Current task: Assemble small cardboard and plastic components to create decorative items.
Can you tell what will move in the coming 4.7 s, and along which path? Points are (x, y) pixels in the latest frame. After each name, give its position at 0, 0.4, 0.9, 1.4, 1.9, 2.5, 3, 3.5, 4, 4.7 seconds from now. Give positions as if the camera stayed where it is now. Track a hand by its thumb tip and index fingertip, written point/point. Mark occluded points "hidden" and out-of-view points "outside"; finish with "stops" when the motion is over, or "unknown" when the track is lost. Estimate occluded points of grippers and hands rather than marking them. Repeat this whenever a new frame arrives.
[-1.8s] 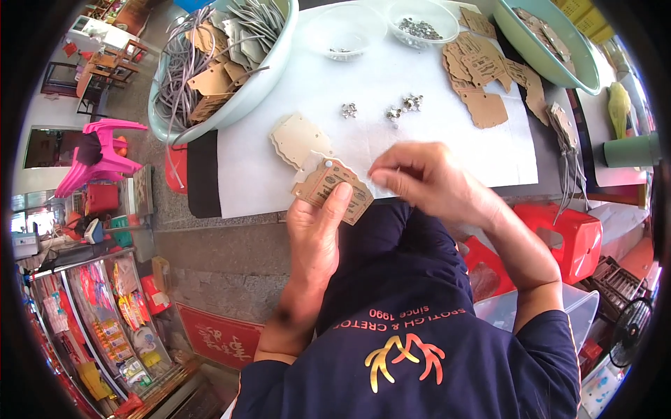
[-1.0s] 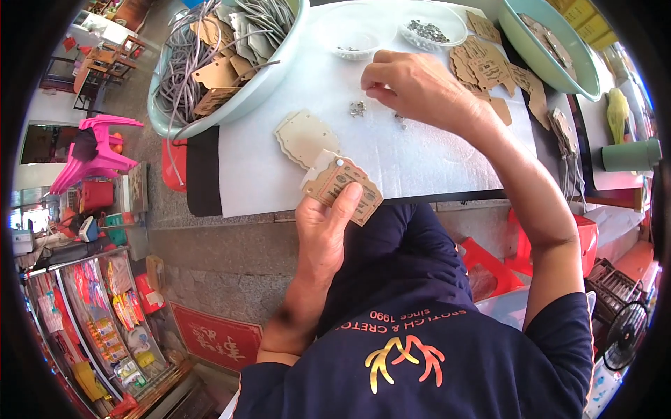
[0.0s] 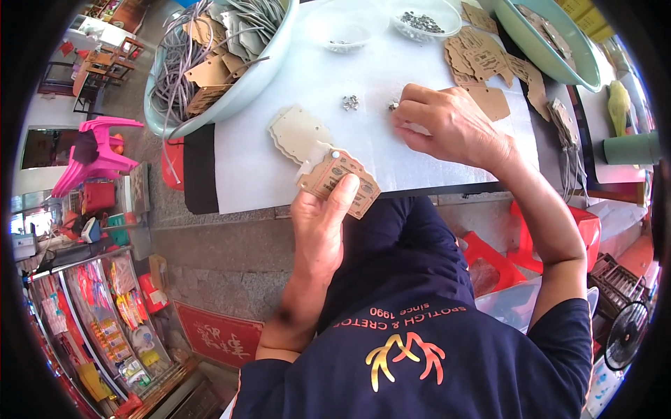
printed brown cardboard tag with backing layers: (339, 180) (336, 179) (337, 179) (333, 170) (346, 166) (345, 166) (345, 167) (338, 164) (342, 170) (337, 171)
left hand: (347, 179)/(345, 157) (349, 179)/(347, 157) (349, 179)/(351, 161) (343, 170)/(341, 147) (356, 170)/(354, 142) (357, 168)/(354, 144) (366, 174)/(361, 144) (357, 167)/(348, 139) (357, 172)/(352, 148) (351, 172)/(346, 151)
right hand: (406, 127)/(414, 121) (359, 92)/(364, 86) (352, 87)/(362, 86) (354, 125)/(358, 135) (369, 145)/(367, 158) (380, 147)/(372, 161) (382, 165)/(367, 160) (377, 162)/(362, 158) (384, 175)/(376, 162) (407, 125)/(409, 121)

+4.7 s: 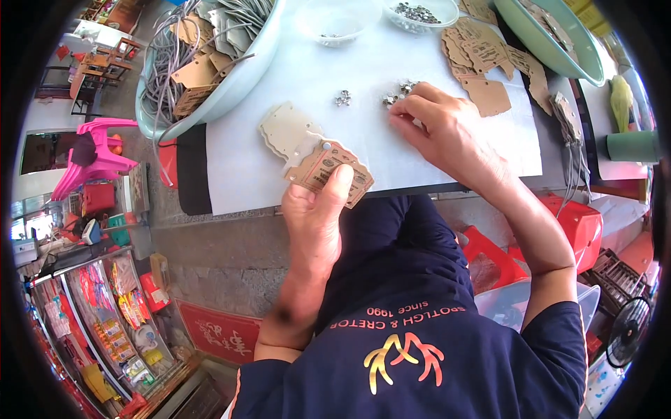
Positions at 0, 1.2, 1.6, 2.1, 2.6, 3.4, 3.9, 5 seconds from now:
printed brown cardboard tag with backing layers: (328, 171) (337, 162) (339, 161) (337, 164) (344, 166) (332, 166) (329, 165) (313, 165)
small silver rivet cap: hidden (368, 155) (369, 155) hidden hidden (356, 153) (354, 145) (333, 153)
left hand: (342, 171)/(338, 149) (357, 166)/(351, 140) (360, 166)/(357, 142) (358, 168)/(357, 146) (369, 173)/(367, 151) (340, 163)/(340, 139) (339, 164)/(342, 142) (334, 179)/(328, 156)
right hand: (402, 120)/(404, 116) (378, 162)/(382, 153) (379, 163)/(383, 155) (376, 161)/(376, 151) (382, 168)/(384, 155) (384, 159)/(374, 161) (381, 166)/(378, 178) (362, 78)/(362, 73)

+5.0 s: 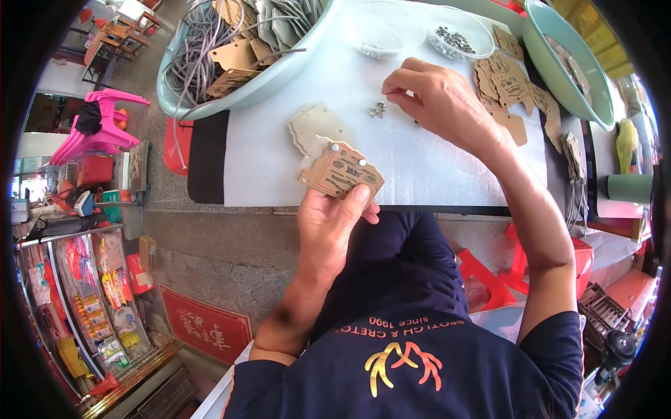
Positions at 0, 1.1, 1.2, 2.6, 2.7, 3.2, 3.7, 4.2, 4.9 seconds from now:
printed brown cardboard tag with backing layers: (341, 171) hidden hidden (341, 165) (344, 164) (348, 167) (349, 166) (348, 167) (356, 158)
small silver rivet cap: (363, 162) hidden hidden (360, 151) (363, 150) (368, 154) (370, 153) (371, 154) (373, 146)
right hand: (398, 94)/(398, 89) (397, 88)/(395, 82) (399, 86)/(396, 79) (393, 182)/(390, 179) (393, 181)/(389, 183) (392, 180)/(385, 183) (397, 186)/(388, 188) (400, 181)/(388, 185) (406, 170)/(391, 178)

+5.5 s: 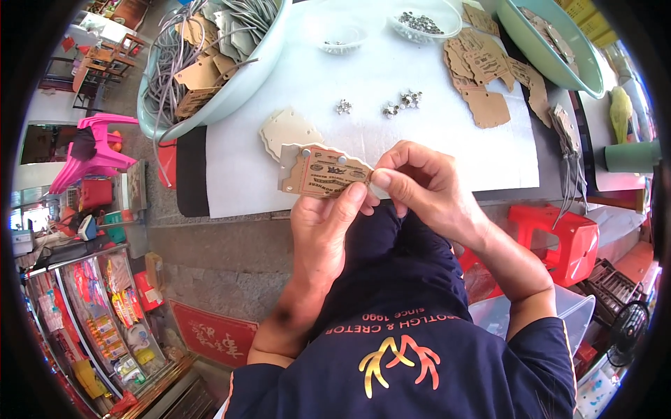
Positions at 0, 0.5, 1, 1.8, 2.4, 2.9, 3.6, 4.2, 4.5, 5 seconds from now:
printed brown cardboard tag with backing layers: (329, 173) (331, 169) (332, 170) (325, 153) (334, 151) (334, 154) (335, 163) (341, 167) (346, 165) (346, 160)
small silver rivet cap: (342, 159) (348, 159) (351, 160) (335, 136) (350, 133) (352, 134) (356, 141) (363, 151) (369, 150) (366, 145)
small silver rivet cap: hidden hidden hidden (387, 133) (377, 162) (376, 160) hidden hidden hidden hidden
left hand: (354, 185)/(360, 171) (362, 186)/(360, 165) (359, 182)/(364, 170) (351, 167)/(359, 157) (361, 165)/(368, 148) (362, 167)/(369, 152) (366, 171)/(367, 149) (371, 179)/(366, 148) stops
right hand: (380, 175)/(377, 176) (415, 106)/(415, 99) (399, 99)/(400, 93) (404, 131)/(394, 144) (388, 168)/(385, 164) (384, 166)/(386, 163) (383, 163)/(383, 156) (383, 174)/(387, 166) (386, 175)/(391, 168) (386, 174)/(385, 168)

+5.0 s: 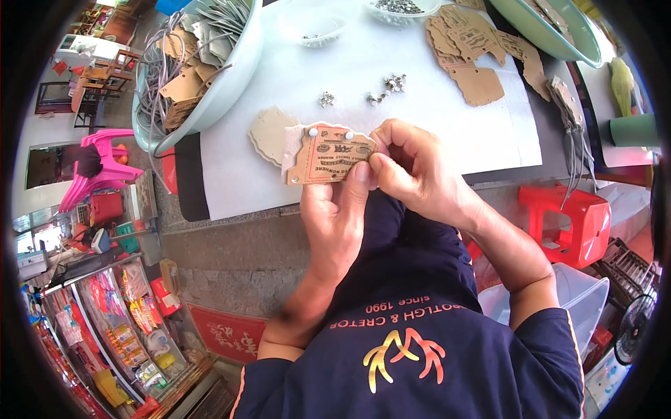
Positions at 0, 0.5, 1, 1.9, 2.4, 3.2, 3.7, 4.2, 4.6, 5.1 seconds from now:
printed brown cardboard tag with backing layers: (330, 153) (319, 143) (316, 155) (314, 153) (319, 160) (314, 149) (324, 174) (332, 178) (340, 171) (345, 147)
small silver rivet cap: (349, 135) (333, 122) (338, 133) (340, 132) (350, 135) (335, 125) (361, 145) (367, 162) (374, 154) (372, 133)
small silver rivet cap: hidden (362, 149) hidden hidden hidden (358, 148) hidden hidden hidden (392, 167)
left hand: (360, 167)/(349, 136) (348, 158)/(353, 140) (343, 157)/(334, 134) (350, 156)/(339, 134) (351, 167)/(348, 140) (347, 159)/(340, 137) (351, 170)/(347, 149) (363, 179)/(367, 158) (369, 176)/(373, 155) (366, 173)/(365, 136)
right hand: (373, 163)/(373, 157) (371, 144)/(359, 153) (367, 149)/(356, 144) (364, 149)/(357, 146) (367, 150)/(366, 141) (366, 158)/(369, 145) (375, 164)/(369, 145) (382, 181)/(385, 161) (386, 173)/(383, 160) (397, 154)/(391, 156)

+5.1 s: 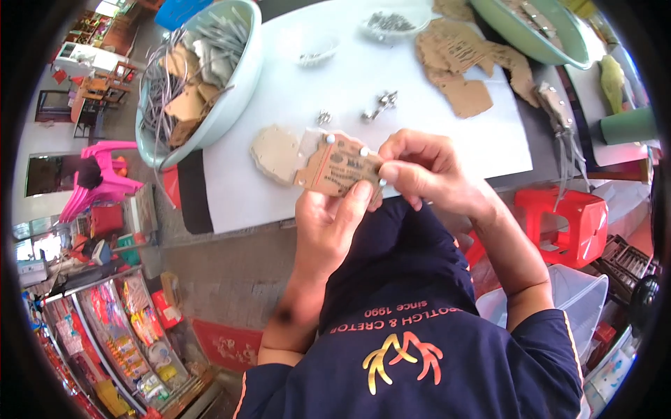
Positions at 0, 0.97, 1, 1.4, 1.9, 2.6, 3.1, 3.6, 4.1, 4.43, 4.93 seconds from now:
printed brown cardboard tag with backing layers: (340, 167) (432, 166) (435, 167) (466, 154) (482, 160) stops
riveted tag with grey cord: (553, 104) (553, 104) (553, 104) (553, 104) (553, 104) (545, 104) (539, 89) (488, 141) (478, 145) (454, 163) (430, 145)
left hand: (359, 189)/(358, 155) (402, 170)/(414, 159) (406, 171)/(417, 160) (433, 163)/(438, 165) (427, 171)/(427, 161) (422, 175)/(427, 166) (434, 174)/(432, 145) (489, 146)/(488, 136) (477, 147)/(477, 137) (477, 175)/(482, 154) (424, 140)/(432, 118)
right hand: (386, 171)/(382, 173) (451, 178)/(441, 183) (454, 174)/(445, 179) (478, 151)/(479, 153) (572, 120)/(574, 119) (561, 137)/(567, 131) (568, 127)/(564, 127) (550, 177)/(540, 165) (542, 169)/(535, 157) (522, 171)/(506, 162) (576, 124)/(552, 126)

